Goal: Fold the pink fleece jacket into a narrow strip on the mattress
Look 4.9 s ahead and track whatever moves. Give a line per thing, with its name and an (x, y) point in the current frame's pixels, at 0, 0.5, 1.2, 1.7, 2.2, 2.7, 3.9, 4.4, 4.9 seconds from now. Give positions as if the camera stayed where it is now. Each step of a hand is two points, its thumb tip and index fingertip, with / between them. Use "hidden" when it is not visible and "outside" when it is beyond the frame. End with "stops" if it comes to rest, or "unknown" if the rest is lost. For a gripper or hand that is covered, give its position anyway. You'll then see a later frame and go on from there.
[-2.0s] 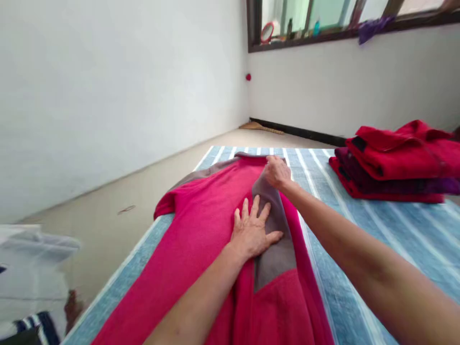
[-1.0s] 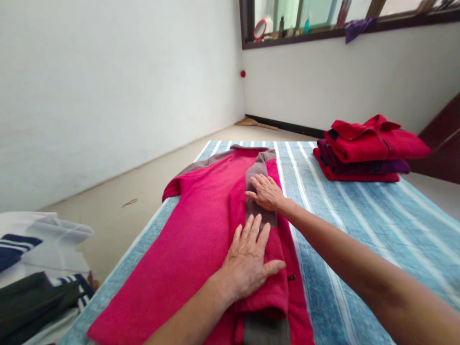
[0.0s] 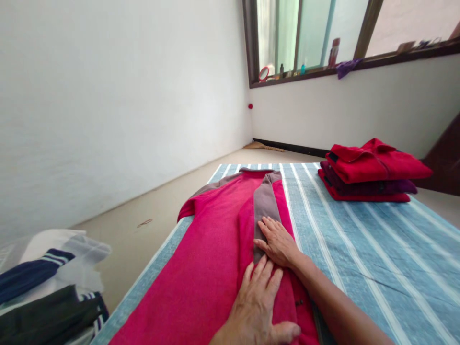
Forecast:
pink fleece jacket with grey panels: (229, 257) (231, 250) (236, 231) stops
left hand: (296, 336)/(283, 270) (279, 301)/(275, 270) (266, 216)/(270, 213) (268, 215)/(272, 217) (267, 212)/(269, 217) (266, 212)/(269, 215) (267, 212)/(270, 217) (266, 213)/(269, 218) (249, 201)/(252, 205)
right hand: (256, 241)/(258, 223) (262, 233)/(261, 229) (267, 234)/(260, 233) (266, 234)/(260, 234) (266, 233)/(262, 238) stops

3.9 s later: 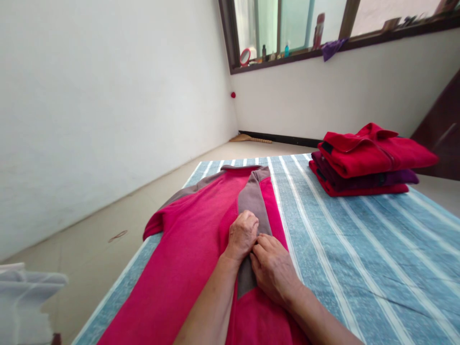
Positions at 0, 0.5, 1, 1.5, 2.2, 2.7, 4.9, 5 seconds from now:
pink fleece jacket with grey panels: (216, 249) (215, 251) (216, 250) (216, 252) (216, 251) (216, 252) (210, 271) (210, 272)
left hand: (254, 222)/(258, 227) (254, 222)/(258, 228) (231, 211)/(236, 215) (232, 215)/(237, 218) (230, 214)/(234, 218) (233, 214)/(236, 221) (141, 261)/(139, 264) (151, 254)/(151, 255)

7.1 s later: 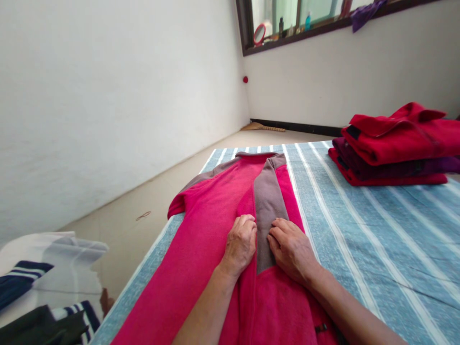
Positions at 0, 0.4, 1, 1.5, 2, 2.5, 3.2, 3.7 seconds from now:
left hand: (253, 227)/(259, 231) (253, 228)/(259, 230) (252, 229)/(258, 231) (253, 229)/(259, 230) (254, 230)/(259, 231) (256, 241)/(259, 241) (258, 254)/(263, 255) (256, 250)/(263, 256)

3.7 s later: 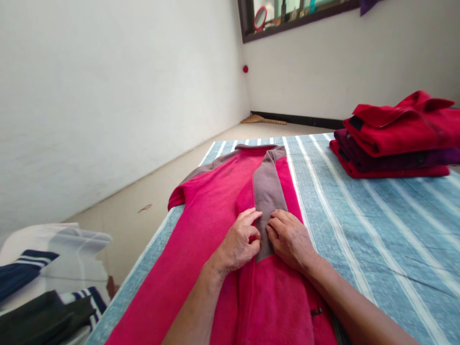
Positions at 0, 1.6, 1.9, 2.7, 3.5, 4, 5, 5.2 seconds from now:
pink fleece jacket with grey panels: (226, 237) (230, 246) (229, 244) (225, 234) stops
left hand: (254, 240)/(261, 246) (159, 246)/(154, 244) (210, 222)/(207, 225) (245, 205)/(238, 198) (243, 205)/(237, 197) (251, 218)/(238, 195) (251, 223)/(243, 191) (251, 222)/(244, 191)

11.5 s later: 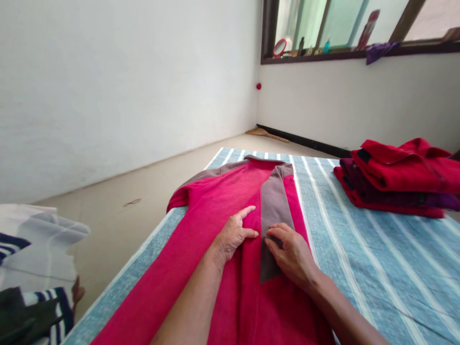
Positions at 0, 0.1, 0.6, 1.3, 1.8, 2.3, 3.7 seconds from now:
left hand: (259, 237)/(256, 207) (258, 237)/(256, 208) (258, 236)/(256, 208) (258, 236)/(256, 208) (260, 253)/(262, 215) (256, 260)/(266, 225) (253, 225)/(251, 226)

